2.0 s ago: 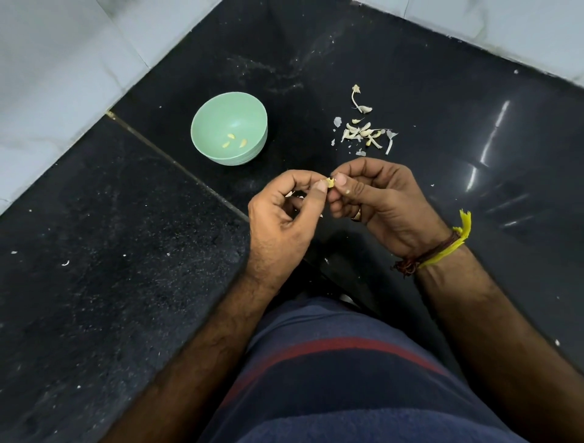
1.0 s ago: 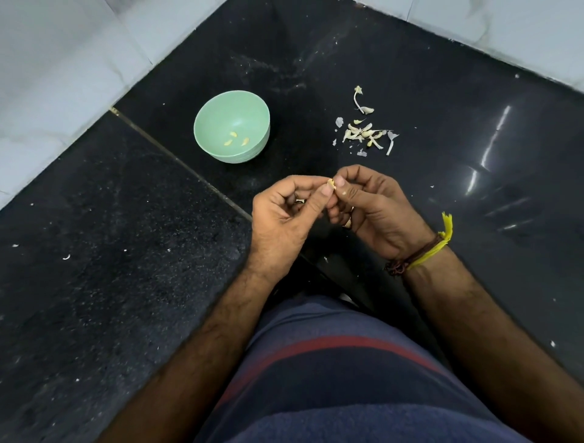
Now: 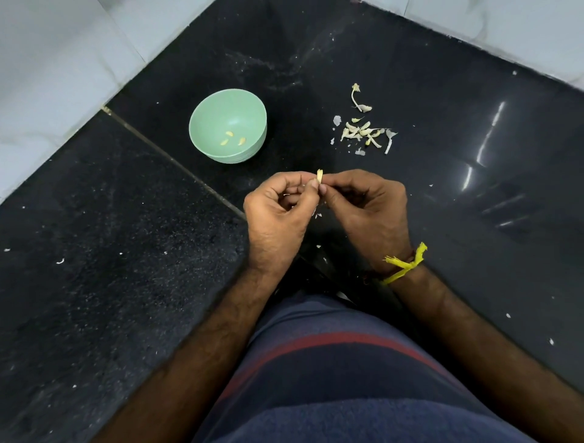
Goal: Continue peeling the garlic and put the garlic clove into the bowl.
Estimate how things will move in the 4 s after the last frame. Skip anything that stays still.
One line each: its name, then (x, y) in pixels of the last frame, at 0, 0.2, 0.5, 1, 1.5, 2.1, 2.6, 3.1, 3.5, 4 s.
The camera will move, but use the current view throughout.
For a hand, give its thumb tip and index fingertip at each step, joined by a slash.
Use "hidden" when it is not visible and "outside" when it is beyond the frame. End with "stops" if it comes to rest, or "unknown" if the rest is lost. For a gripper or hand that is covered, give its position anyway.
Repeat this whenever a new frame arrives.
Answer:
small pale garlic clove: (319, 176) (321, 178) (319, 185) (322, 184) (323, 188) (325, 186) (320, 190) (319, 190) (323, 194) (318, 194)
left hand: (312, 184)/(313, 181) (313, 186)/(317, 182) (314, 194)/(319, 189) (322, 190)/(318, 192) (318, 191)/(319, 197) (319, 192)/(318, 186) (323, 194)/(321, 198) (318, 192)/(318, 207) (322, 195)/(335, 203) (319, 197)/(326, 199)
right hand: (321, 188)/(321, 179) (323, 188)/(321, 180) (327, 194)/(322, 186) (325, 188)/(323, 187) (331, 191)/(324, 188) (330, 189)/(323, 190) (327, 194)/(319, 189) (324, 196)/(322, 192) (329, 193)/(328, 192) (330, 195)/(328, 193)

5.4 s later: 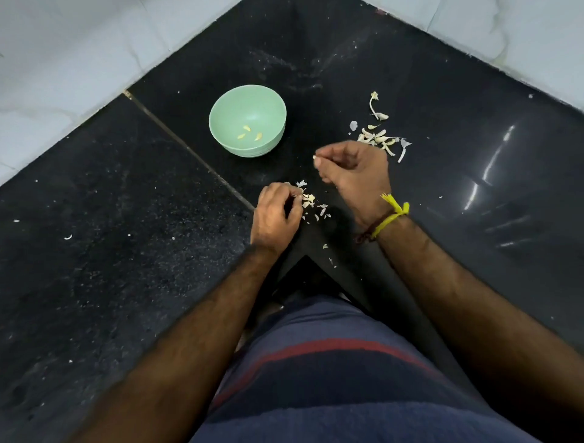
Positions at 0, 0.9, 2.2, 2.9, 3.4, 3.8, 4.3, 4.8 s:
small pale garlic clove: (316, 158) (263, 134) stops
small pale garlic clove: hidden hidden hidden (371, 120) (358, 204) (346, 217) (347, 211) (348, 206)
left hand: (295, 200)/(295, 198) (301, 200)/(295, 202) (344, 197)/(335, 187) (339, 193)/(335, 188) (331, 201)/(331, 191) (329, 203)/(329, 195) (322, 204)/(328, 195) (330, 203)/(333, 193)
right hand: (316, 162)/(317, 156) (311, 124)/(306, 119) (370, 125)/(368, 125) (371, 122)/(374, 121) (360, 206)/(359, 203) (349, 215)/(349, 214) (350, 206)/(359, 200) (351, 206)/(355, 208)

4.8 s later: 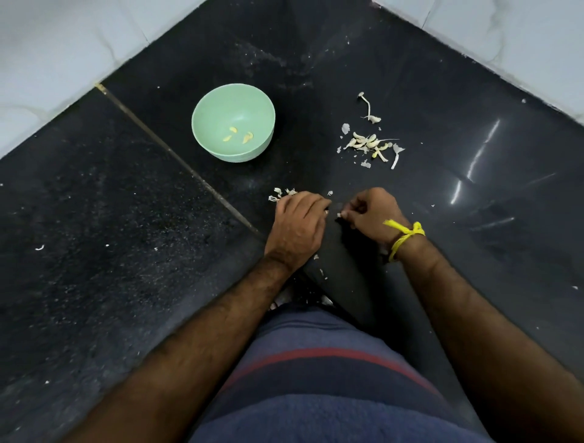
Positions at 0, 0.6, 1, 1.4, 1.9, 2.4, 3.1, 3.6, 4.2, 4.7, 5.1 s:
small pale garlic clove: (339, 215) (329, 213) (323, 203) (330, 205) (334, 208) (337, 209) (333, 204) (341, 204) (337, 201) (333, 204) (332, 206)
left hand: (321, 212)/(324, 201) (325, 215)/(327, 216) (320, 209)/(327, 211) (327, 210)/(335, 217) (335, 212)/(332, 222) (337, 217)/(340, 228) (337, 214)/(335, 225) (325, 209)/(327, 220) (338, 207)/(336, 206) (332, 207)/(327, 209) (339, 215)/(331, 215)
right hand: (343, 214)/(346, 218) (336, 212)/(338, 219) (335, 211)/(338, 209) (337, 210)/(334, 202) (341, 208)/(340, 208) (347, 213)/(343, 211) (343, 208)/(337, 206) (352, 206)/(342, 207) (345, 204)/(339, 208) (343, 212)/(337, 207) (341, 217)/(335, 206)

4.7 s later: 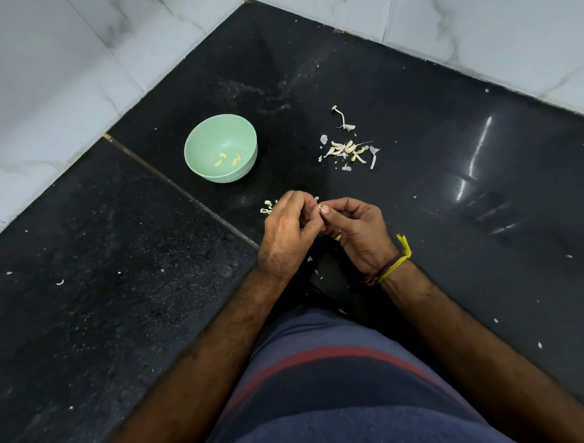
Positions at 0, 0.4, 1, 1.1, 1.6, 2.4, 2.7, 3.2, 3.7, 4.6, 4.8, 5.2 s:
small pale garlic clove: (319, 207) (319, 210) (319, 210) (320, 210) (308, 182) (220, 159) stops
left hand: (314, 208)/(309, 210) (320, 214)/(314, 216) (314, 213)/(311, 216) (312, 213)/(308, 214) (281, 216)/(279, 208) (283, 214)/(281, 217) (279, 203)/(280, 193) (325, 214)/(325, 206) (278, 210)/(281, 199) (289, 211)/(296, 206) (291, 212)/(297, 206) (294, 208)/(297, 205)
right hand: (323, 211)/(318, 208) (321, 215)/(316, 206) (324, 212)/(321, 201) (324, 212)/(319, 203) (303, 180)/(304, 187) (271, 159)/(258, 142) (319, 182)/(307, 175) (350, 170)/(316, 185) (333, 172)/(322, 169) (343, 143)/(348, 138) (355, 139)/(351, 138) (345, 144)/(350, 144)

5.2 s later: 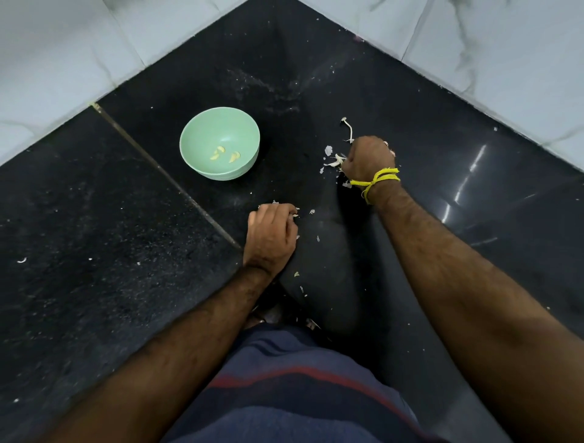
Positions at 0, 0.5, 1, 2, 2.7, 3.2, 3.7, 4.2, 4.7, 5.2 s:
garlic clove with thin tail: hidden (345, 169) (333, 218) (319, 231) (309, 238) (311, 235) (310, 231) hidden hidden hidden
left hand: (289, 219)/(291, 215) (290, 216)/(293, 213) (300, 225)/(301, 215) (293, 225)/(297, 219) (290, 226)/(294, 218) (289, 226)/(294, 218) (288, 226)/(293, 219) (287, 228)/(293, 221) (291, 229)/(296, 221) (291, 232)/(297, 222)
right hand: (350, 160)/(355, 161) (350, 169)/(345, 169) (338, 220)/(333, 216) (324, 229)/(320, 226) (312, 236)/(311, 236) (312, 231)/(312, 235) (308, 230)/(317, 227) (305, 228)/(320, 216) (305, 230)/(316, 226) (309, 234)/(318, 227)

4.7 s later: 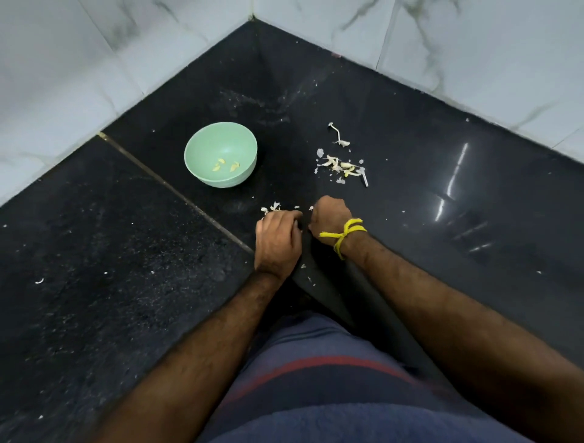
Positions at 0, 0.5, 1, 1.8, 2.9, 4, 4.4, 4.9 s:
left hand: (294, 225)/(297, 218) (294, 227)/(298, 219) (301, 225)/(303, 217) (307, 228)/(310, 225) (303, 224)/(302, 227) (304, 224)/(306, 221) (305, 225)/(305, 227) (304, 219)/(307, 222)
right hand: (307, 224)/(316, 220) (311, 227)/(319, 221) (314, 227)/(317, 228) (320, 229)/(316, 227) (312, 224)/(307, 220) stops

